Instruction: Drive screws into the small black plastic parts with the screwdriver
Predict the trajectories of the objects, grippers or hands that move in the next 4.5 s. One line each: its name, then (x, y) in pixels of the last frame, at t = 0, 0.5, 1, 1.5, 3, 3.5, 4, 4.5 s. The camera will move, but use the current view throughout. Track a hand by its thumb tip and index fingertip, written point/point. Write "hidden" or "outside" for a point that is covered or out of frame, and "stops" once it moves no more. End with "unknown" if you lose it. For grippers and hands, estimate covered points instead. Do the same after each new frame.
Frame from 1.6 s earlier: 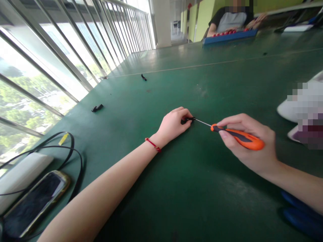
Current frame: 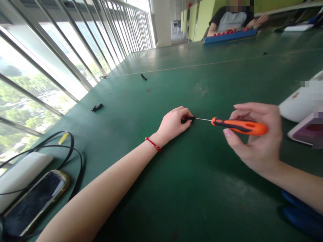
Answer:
orange and black screwdriver: (237, 126) (237, 130) (236, 135) (237, 135) (239, 132) (239, 130) (238, 124) (240, 128)
right hand: (222, 132)/(232, 111) (222, 132)/(233, 109) (219, 133)/(229, 112) (217, 131)/(217, 126) (221, 130)/(221, 129) (221, 128)/(224, 123) (223, 129)/(229, 115) (224, 131)/(234, 111)

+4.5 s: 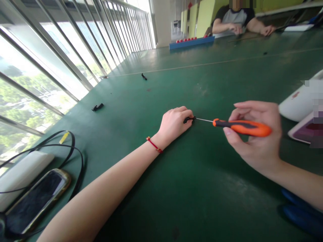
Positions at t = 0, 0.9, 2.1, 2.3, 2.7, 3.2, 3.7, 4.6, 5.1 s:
orange and black screwdriver: (240, 126) (232, 122) (238, 132) (238, 131) (237, 132) (237, 123) (237, 134) (237, 127) (238, 134)
left hand: (189, 120)/(192, 120) (190, 120)/(193, 114) (189, 120)/(192, 120) stops
right hand: (224, 129)/(234, 109) (220, 126)/(221, 117) (222, 129)/(224, 128) (222, 128)/(224, 123) (221, 130)/(224, 122) (223, 130)/(228, 115) (218, 132)/(221, 120) (221, 131)/(224, 120) (218, 132)/(219, 123)

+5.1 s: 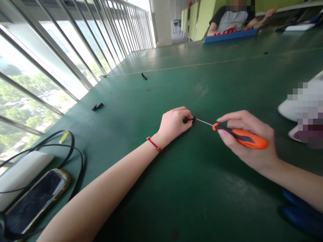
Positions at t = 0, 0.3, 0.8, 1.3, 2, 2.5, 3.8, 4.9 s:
orange and black screwdriver: (239, 135) (235, 134) (240, 135) (240, 124) (238, 128) (226, 128) (226, 124) (223, 125)
small black plastic part: (189, 120) (189, 120) (188, 120) (189, 120) (188, 119) (186, 117) (205, 124) (179, 112)
left hand: (189, 121)/(191, 122) (189, 121)/(191, 122) (189, 121)/(191, 122) (189, 121)/(191, 122) (189, 120)/(190, 121) (189, 118)/(190, 117) (205, 126)/(205, 125) (180, 114)/(180, 114)
right hand: (218, 133)/(220, 124) (218, 134)/(222, 118) (219, 131)/(221, 119) (222, 129)/(229, 116) (221, 130)/(225, 120) (214, 130)/(213, 123) (214, 128)/(211, 124) (213, 129)/(210, 126)

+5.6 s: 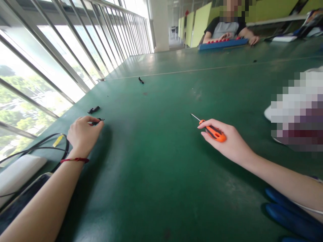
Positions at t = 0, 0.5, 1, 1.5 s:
left hand: (104, 122)/(100, 121) (93, 122)/(89, 122) (97, 123)/(93, 124) (98, 124)/(93, 124)

